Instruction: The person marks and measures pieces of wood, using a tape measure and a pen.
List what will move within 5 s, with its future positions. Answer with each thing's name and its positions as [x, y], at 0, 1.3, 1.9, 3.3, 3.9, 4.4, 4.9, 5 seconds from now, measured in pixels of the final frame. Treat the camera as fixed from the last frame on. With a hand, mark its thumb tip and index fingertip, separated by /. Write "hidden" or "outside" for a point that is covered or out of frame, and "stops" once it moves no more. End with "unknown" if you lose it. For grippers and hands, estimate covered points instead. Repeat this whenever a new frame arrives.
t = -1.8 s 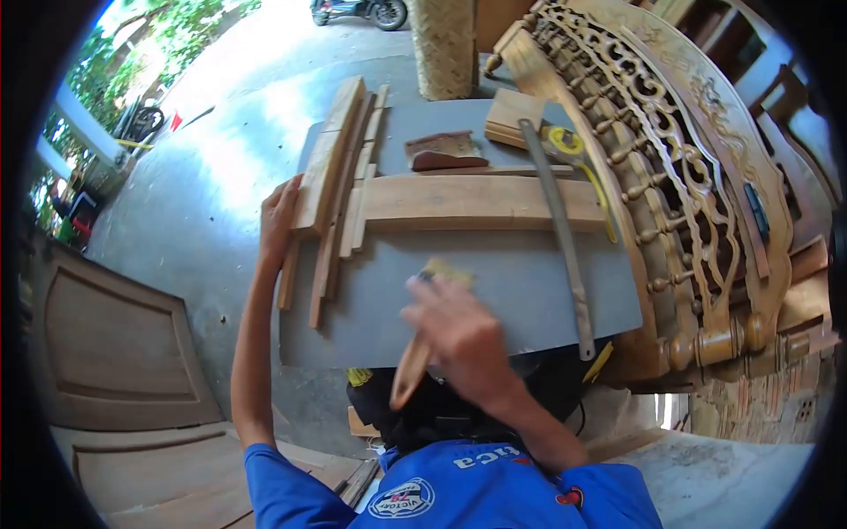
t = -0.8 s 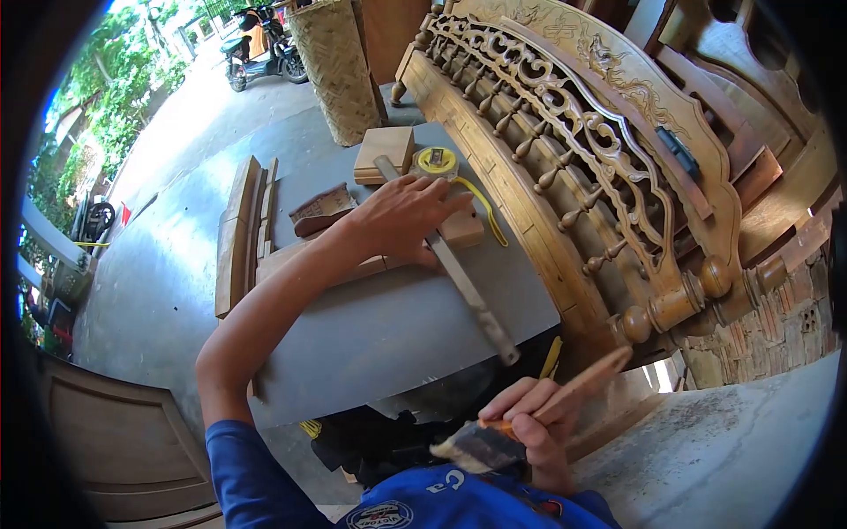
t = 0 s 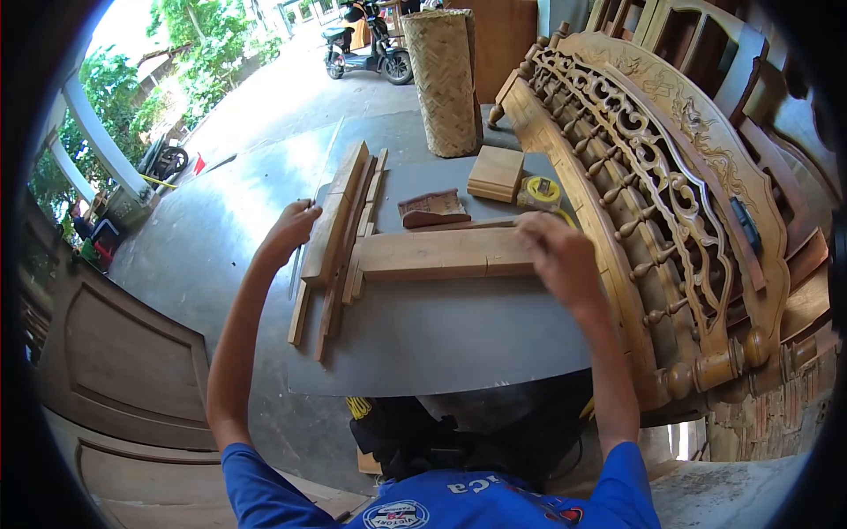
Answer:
paintbrush with wooden handle: [545, 231] [523, 221] [535, 216] [529, 300] [480, 319] [592, 334] [599, 339] [599, 336]
long metal saw blade: [312, 201] [323, 228] stops
long thick wooden beam: [470, 253] [470, 253] [464, 253] [537, 150] [537, 140] [427, 263] [430, 270] [424, 267]
blue ballpoint pen: hidden hidden hidden [447, 240] [447, 240] [463, 251] [476, 260] [462, 267]
left hand: [321, 210]/[317, 209] [470, 384]/[476, 368] [401, 286]/[402, 227] [587, 47]/[547, 21] [543, 173]/[510, 101] [458, 258]/[436, 244] [450, 264]/[438, 253] [439, 257]/[434, 254]
right hand: [525, 231]/[528, 225] [509, 219]/[513, 226] [510, 210]/[514, 220] [523, 301]/[516, 288] [461, 324]/[456, 306] [570, 334]/[575, 322] [585, 340]/[590, 330] [586, 339]/[591, 329]

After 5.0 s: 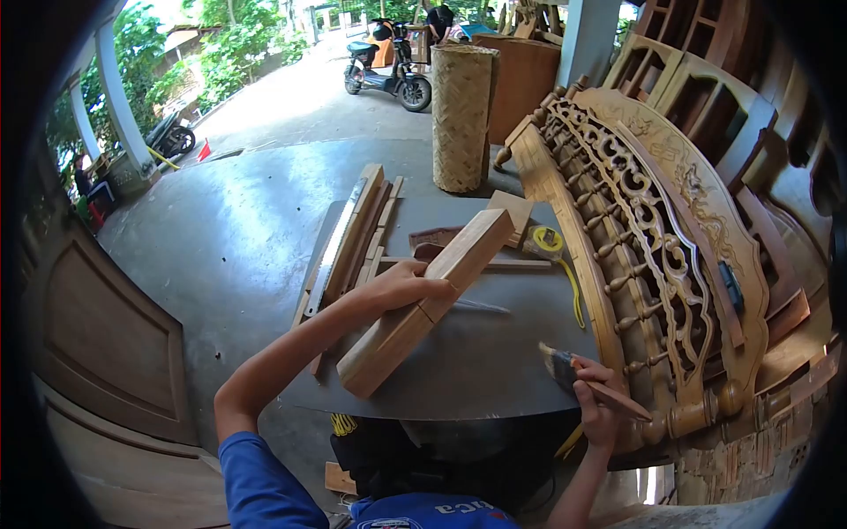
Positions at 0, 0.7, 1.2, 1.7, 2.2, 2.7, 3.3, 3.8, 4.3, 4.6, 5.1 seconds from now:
paintbrush with wooden handle: [589, 380] [501, 271] [441, 260] [602, 279] [542, 279] [423, 311] [494, 361] [580, 386] [623, 435] [602, 415] [663, 451]
long thick wooden beam: [427, 299] [227, 330] [214, 359] [235, 347] [241, 359] [240, 360] [254, 388] [224, 390] [501, 349] [545, 337] [550, 332]
blue ballpoint pen: [470, 304] [300, 333] [274, 369] [301, 370] [304, 397] [305, 418] [271, 417] [275, 435] [547, 387] [579, 372] [649, 404]
left hand: [451, 292]/[442, 289] [208, 347]/[243, 316] [187, 365]/[221, 329] [210, 355]/[248, 312] [211, 379]/[247, 323] [206, 381]/[253, 323] [225, 376]/[275, 360] [204, 394]/[237, 351] [535, 326]/[522, 334] [582, 318]/[567, 329] [570, 350]/[563, 304]
right hand: [577, 381]/[581, 373] [475, 266]/[482, 263] [422, 264]/[434, 266] [583, 271]/[587, 273] [529, 276]/[534, 277] [406, 315]/[413, 311] [480, 358]/[477, 356] [574, 372]/[571, 373] [630, 415]/[631, 393] [598, 400]/[595, 396] [673, 435]/[672, 436]

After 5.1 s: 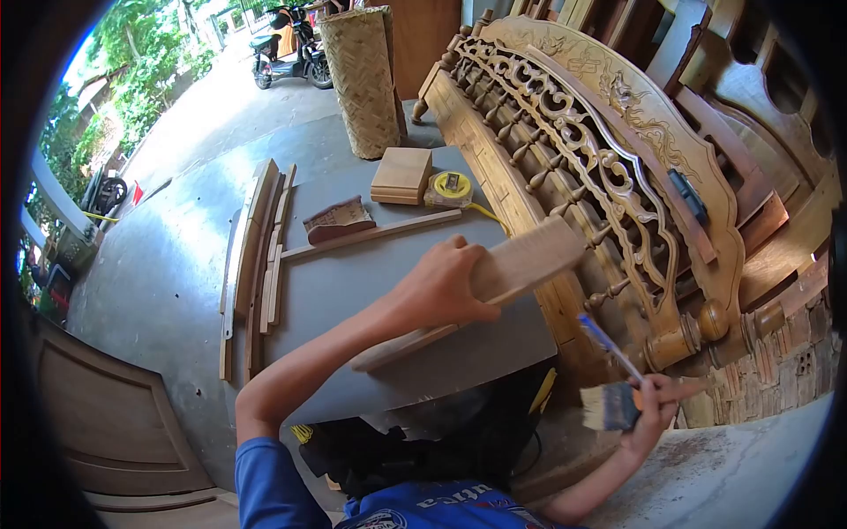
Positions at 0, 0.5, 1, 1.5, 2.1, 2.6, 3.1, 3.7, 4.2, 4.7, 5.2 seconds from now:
paintbrush with wooden handle: [641, 401] [653, 420] [582, 392] [531, 363] [503, 341] [507, 333] [508, 322] [510, 333] [498, 315] [494, 312] [476, 325]
long thick wooden beam: [470, 291] [484, 269] [460, 255] stops
blue ballpoint pen: [613, 349] [640, 378] [522, 377] [468, 356] [488, 322] [492, 313] [492, 302] [501, 300] [494, 307] [477, 303] [472, 306]
square wooden block: [402, 176] [402, 176] [402, 176] [402, 176] [402, 176] [402, 176] [402, 176] [405, 174] [326, 267] [335, 351] [331, 351]
left hand: [492, 310]/[475, 257] [505, 291]/[506, 243] [501, 387]/[490, 367] [439, 376]/[408, 373] [447, 350]/[427, 345] [467, 335]/[452, 331] [422, 158]/[396, 133] [426, 162]/[398, 146] [277, 228]/[358, 223] [285, 327]/[348, 311] [325, 335]/[309, 310]
right hand: [649, 381]/[648, 381] [669, 402]/[668, 398] [571, 379]/[584, 362] [518, 344]/[534, 313] [478, 324]/[482, 301] [485, 318]/[492, 301] [499, 307]/[507, 287] [495, 324]/[494, 289] [494, 296]/[524, 276] [492, 288]/[550, 267] [476, 303]/[495, 282]

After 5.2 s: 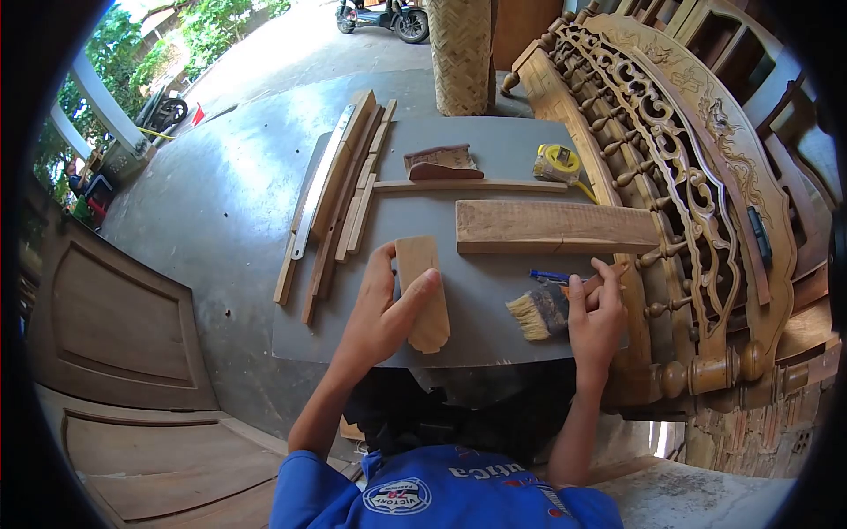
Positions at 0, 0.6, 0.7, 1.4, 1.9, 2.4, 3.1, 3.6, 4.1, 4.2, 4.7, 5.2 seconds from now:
blue ballpoint pen: [572, 280] [569, 279] [569, 279] [567, 278] [569, 279] [576, 279] [576, 279] [553, 270] [526, 234] [543, 221] [513, 243] [505, 245]
square wooden block: [422, 294] [417, 291] [415, 291] [398, 279] [413, 270] [407, 280] [446, 317] stops
short thin wooden strip: [363, 213] [363, 213] [363, 213] [363, 213] [363, 213] [363, 213] [366, 226] [407, 286] stops
left hand: [429, 274]/[406, 245] [419, 372]/[446, 369] [412, 363]/[438, 364] [454, 284]/[453, 253] [400, 204]/[397, 182] [372, 220]/[368, 208] [361, 244]/[361, 228] [403, 297]/[406, 270] [408, 285]/[405, 270] stops
right hand: [576, 278]/[594, 263] [575, 281]/[588, 266] [576, 282]/[588, 268] [576, 284]/[586, 269] [581, 289]/[591, 273] [424, 306]/[424, 261] [498, 288]/[501, 277] [536, 273]/[538, 265] [514, 241]/[521, 232] [541, 230]/[532, 222] [605, 208]/[519, 204] [495, 229]/[512, 246]

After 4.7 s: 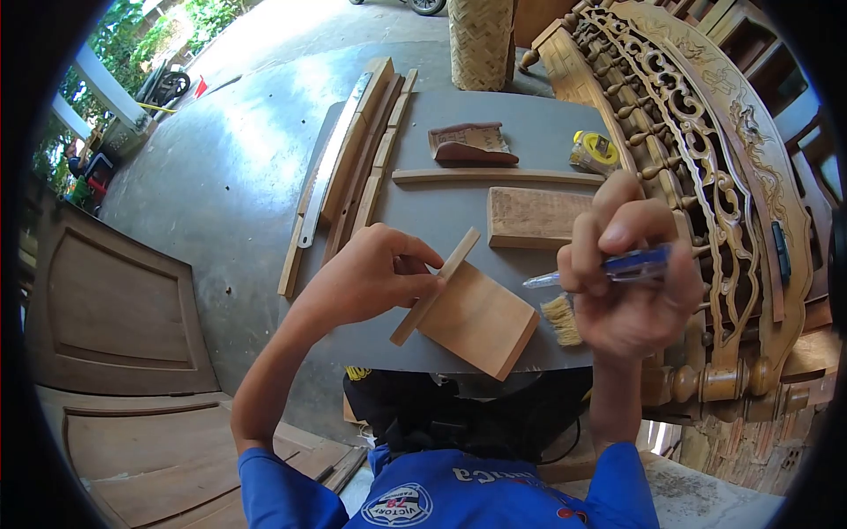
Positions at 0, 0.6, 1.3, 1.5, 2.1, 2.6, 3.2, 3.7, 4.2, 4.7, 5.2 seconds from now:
blue ballpoint pen: [600, 270] [581, 267] [491, 314] [489, 311] [511, 277] [550, 254] [502, 328] [491, 336] [501, 337] [556, 282] [508, 271]
square wooden block: [478, 319] [478, 319] [478, 319] [478, 319] [478, 319] [478, 319] [470, 299] stops
short thin wooden strip: [435, 286] [432, 286] [432, 286] [431, 287] [431, 287] [431, 287] [408, 278] [427, 292] stops
left hand: [437, 283]/[436, 269] [438, 282]/[434, 270] [433, 281]/[432, 270] [434, 282]/[433, 271] [437, 284]/[436, 277] [438, 283]/[435, 273] [403, 275]/[408, 272] [427, 280]/[418, 275] [428, 278]/[420, 278] [429, 280]/[418, 273] [428, 282]/[419, 266]
right hand: [705, 246]/[611, 223] [571, 245]/[579, 261] [444, 285]/[479, 306] [443, 281]/[480, 304] [480, 245]/[510, 275] [527, 214]/[542, 254] [445, 364]/[486, 325] [442, 365]/[477, 332] [457, 370]/[479, 322] [516, 282]/[504, 259] [464, 274]/[462, 252]

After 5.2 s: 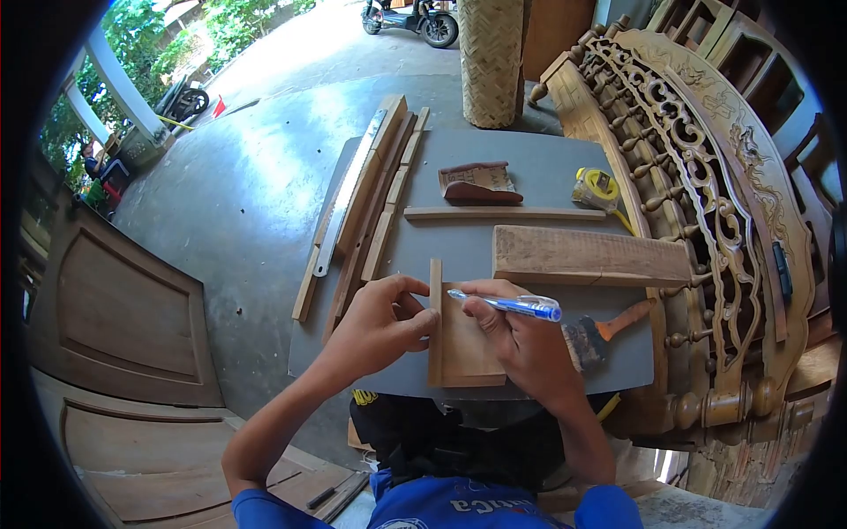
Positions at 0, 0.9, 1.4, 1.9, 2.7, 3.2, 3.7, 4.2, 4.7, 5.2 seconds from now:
blue ballpoint pen: [506, 304] [488, 367] [563, 353] [520, 350] [511, 338] [501, 331] [507, 334] stops
square wooden block: [471, 336] [471, 336] [471, 336] [473, 335] [435, 330] [447, 328] [462, 328] stops
short thin wooden strip: [435, 323] [435, 321] [431, 322] [411, 310] [381, 307] [419, 310] [426, 313] stops
left hand: [435, 313]/[427, 299] [435, 311]/[421, 294] [428, 311]/[423, 298] [430, 312]/[414, 294] [385, 296]/[388, 299] [428, 309]/[414, 298] [432, 317]/[418, 304] stops
right hand: [467, 307]/[466, 287] [448, 360]/[452, 342] [534, 345]/[537, 335] [466, 372]/[499, 342] [468, 379]/[496, 349] [481, 379]/[492, 336] [496, 375]/[504, 343] [496, 374]/[508, 345] [495, 373]/[507, 344] [484, 375]/[503, 345]

